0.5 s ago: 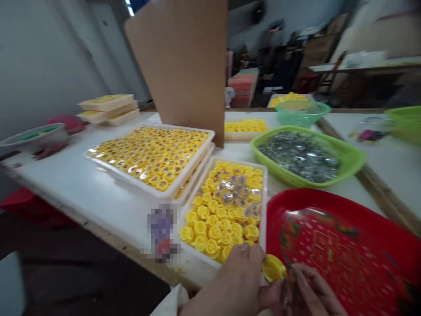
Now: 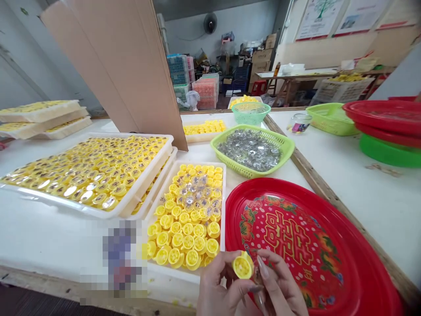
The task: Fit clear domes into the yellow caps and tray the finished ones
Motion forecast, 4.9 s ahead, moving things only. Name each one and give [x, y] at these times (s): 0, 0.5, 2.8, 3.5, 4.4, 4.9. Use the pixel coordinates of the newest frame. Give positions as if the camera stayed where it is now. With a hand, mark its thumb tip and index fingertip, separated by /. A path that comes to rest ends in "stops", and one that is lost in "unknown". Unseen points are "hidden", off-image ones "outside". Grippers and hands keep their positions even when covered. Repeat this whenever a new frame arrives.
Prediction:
yellow plastic cap: [243, 265] [249, 264] [270, 259] stops
yellow plastic cap: hidden hidden hidden [215, 250] [225, 261] [236, 261]
clear plastic dome: hidden [261, 262] [272, 259] hidden hidden hidden
clear plastic dome: hidden hidden hidden [211, 209] [244, 250] [239, 258]
left hand: [250, 279]/[242, 260] [248, 273]/[247, 250] [215, 261]/[217, 241] [211, 255]/[210, 245] [229, 268]/[235, 254] [247, 288]/[245, 253]

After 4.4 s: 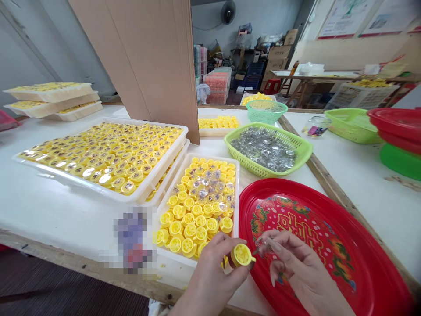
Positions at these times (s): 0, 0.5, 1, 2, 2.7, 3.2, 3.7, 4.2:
yellow plastic cap: [241, 255] [254, 256] [253, 270] [265, 256] stops
yellow plastic cap: hidden hidden [222, 248] [223, 246] [246, 254] [249, 254] stops
clear plastic dome: [262, 247] [258, 254] [255, 268] [266, 254] stops
clear plastic dome: hidden hidden hidden [225, 200] [256, 241] [256, 246] [252, 249] [252, 254]
left hand: [245, 263]/[252, 250] [264, 284]/[263, 250] [254, 266]/[253, 250] [224, 253]/[223, 244] [253, 263]/[255, 246] [259, 261]/[254, 248] [254, 271]/[258, 242] [253, 265]/[258, 236]
right hand: [270, 244]/[272, 250] [261, 252]/[268, 257] [261, 261]/[257, 245] [227, 210]/[223, 210] [267, 237]/[264, 240] [265, 242]/[263, 245] [261, 246]/[257, 244] [259, 246]/[257, 248]

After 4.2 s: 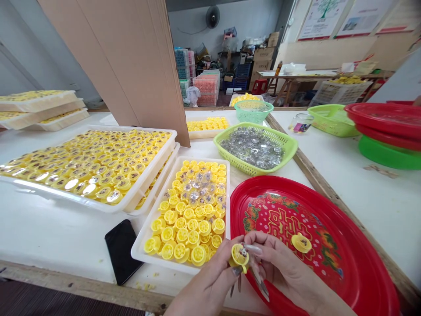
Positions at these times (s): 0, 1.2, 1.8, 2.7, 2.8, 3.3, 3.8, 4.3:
yellow plastic cap: [239, 255] [251, 259] [260, 232] hidden hidden hidden [253, 229] [253, 229]
yellow plastic cap: hidden hidden hidden [217, 238] [217, 240] [216, 240] [228, 245] [234, 249]
clear plastic dome: [241, 253] [252, 256] [261, 230] hidden hidden hidden [253, 227] [253, 227]
clear plastic dome: hidden hidden hidden [218, 199] [217, 200] [216, 200] [224, 231] [236, 248]
left hand: [242, 264]/[247, 234] [247, 267]/[240, 233] [216, 229]/[215, 219] [212, 242]/[217, 231] [211, 244]/[215, 233] [214, 246]/[216, 233] [232, 252]/[232, 235] [232, 258]/[238, 239]
right hand: [247, 244]/[247, 247] [251, 253]/[245, 231] [259, 223]/[260, 228] [229, 211]/[219, 203] [225, 213]/[216, 202] [225, 211]/[214, 207] [240, 258]/[232, 239] [238, 256]/[233, 235]

